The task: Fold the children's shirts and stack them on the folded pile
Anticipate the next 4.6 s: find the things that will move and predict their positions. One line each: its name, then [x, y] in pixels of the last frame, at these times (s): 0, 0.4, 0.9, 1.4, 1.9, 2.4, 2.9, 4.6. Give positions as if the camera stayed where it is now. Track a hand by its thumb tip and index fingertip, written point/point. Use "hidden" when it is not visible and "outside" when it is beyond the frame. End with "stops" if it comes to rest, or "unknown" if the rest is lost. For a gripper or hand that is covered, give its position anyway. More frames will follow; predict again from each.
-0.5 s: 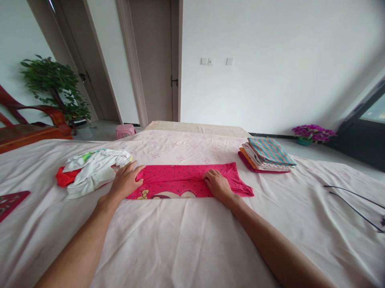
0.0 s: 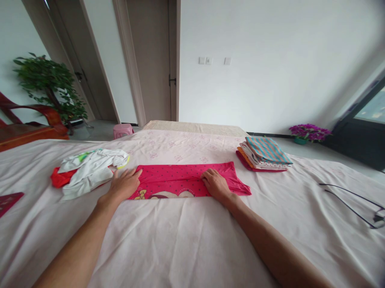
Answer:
pink cartoon-print shirt: [180, 180] [182, 181] [181, 180] [182, 180] [185, 180] [188, 181] [187, 180] [204, 180]
left hand: [136, 179]/[141, 171] [152, 179]/[155, 170] [155, 183]/[153, 170] [155, 183]/[153, 170] [172, 173]/[175, 170] [181, 178]/[180, 169] [154, 178]/[153, 168] unknown
right hand: [204, 179]/[202, 180] [205, 179]/[201, 181] [202, 179]/[201, 181] [204, 180]/[197, 179] [205, 184]/[194, 180] [215, 170]/[212, 165] [222, 172]/[225, 165] [220, 176]/[220, 169]

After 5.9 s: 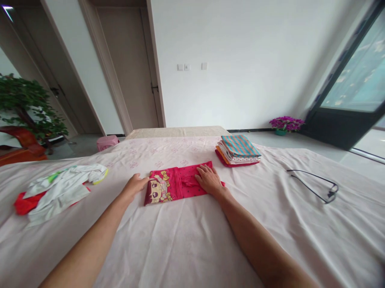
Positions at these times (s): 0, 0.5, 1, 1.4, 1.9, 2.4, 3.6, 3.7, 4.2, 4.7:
pink cartoon-print shirt: [182, 182] [182, 182] [163, 186] [177, 187] [176, 183] [178, 184] [163, 157] [165, 173] [165, 186] [165, 185]
left hand: [151, 176]/[144, 173] [155, 178]/[154, 180] [150, 168]/[147, 166] [181, 171]/[178, 169] [189, 174]/[190, 170] [177, 185]/[174, 174] [156, 161]/[156, 159] [150, 167]/[150, 164] [146, 211]/[151, 200] [153, 208]/[159, 206]
right hand: [196, 175]/[196, 168] [209, 168]/[206, 165] [208, 168]/[203, 165] [208, 171]/[202, 168] [208, 172]/[202, 169] [183, 184]/[182, 173] [182, 170]/[179, 168] [179, 189]/[172, 188] [203, 184]/[192, 178] [194, 183]/[187, 182]

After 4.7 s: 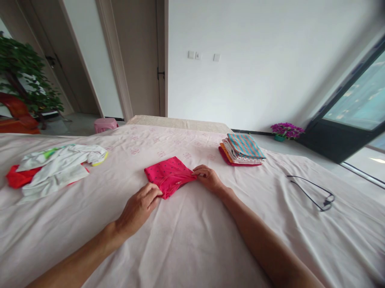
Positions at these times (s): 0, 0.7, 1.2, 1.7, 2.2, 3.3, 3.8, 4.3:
pink cartoon-print shirt: [170, 175] [169, 175] [169, 174] [170, 175] [171, 191] [171, 189] [170, 191] [183, 182]
left hand: [157, 197]/[163, 196] [161, 185]/[162, 185] [158, 197]/[164, 191] [156, 156]/[157, 156] [167, 171]/[162, 170] [164, 172]/[165, 171] [161, 172]/[163, 169] [170, 162]/[174, 164]
right hand: [198, 177]/[191, 175] [193, 172]/[187, 173] [197, 180]/[189, 177] [198, 159]/[189, 158] [188, 166]/[189, 172] [185, 167]/[184, 169] unknown

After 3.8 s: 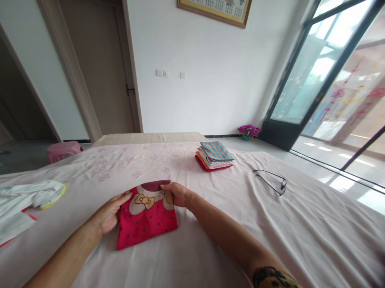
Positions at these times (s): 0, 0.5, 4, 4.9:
pink cartoon-print shirt: [147, 214] [160, 201] [214, 149] [216, 149]
left hand: [135, 195]/[137, 191] [143, 183]/[149, 183] [144, 192]/[142, 190] [145, 192]/[144, 190]

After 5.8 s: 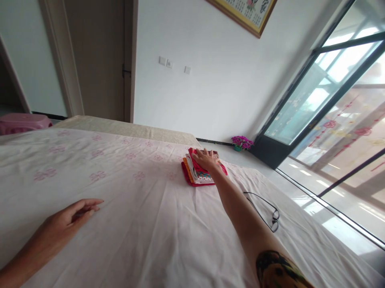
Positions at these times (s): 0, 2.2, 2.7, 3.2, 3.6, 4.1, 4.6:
white shirt with yellow trim: hidden outside [56, 229] [70, 220] [67, 217] [77, 215] [77, 215]
right hand: [193, 153]/[196, 150] [135, 224]/[136, 211] [139, 221]/[139, 208] stops

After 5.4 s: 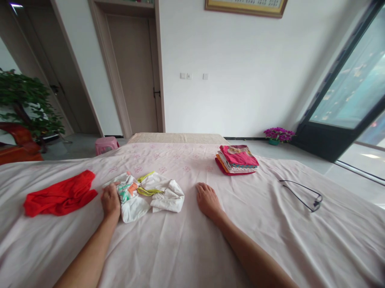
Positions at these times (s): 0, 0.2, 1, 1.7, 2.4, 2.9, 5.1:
white shirt with yellow trim: [161, 192] [161, 192] [175, 190] [180, 192] [165, 196] [175, 197] [175, 192]
white shirt with teal and coral print: [128, 198] [128, 197] [68, 188] [69, 191] stops
left hand: [113, 185]/[120, 183] [127, 185]/[123, 181] [66, 172]/[58, 169] [152, 177]/[153, 176] [146, 182]/[145, 184] [145, 192]/[150, 189] [150, 198]/[145, 205]
right hand: [200, 193]/[195, 187] [199, 193]/[195, 187] [194, 180]/[190, 178] [202, 192]/[197, 192] [202, 200]/[200, 196] [208, 181]/[207, 181] [226, 196]/[215, 196]

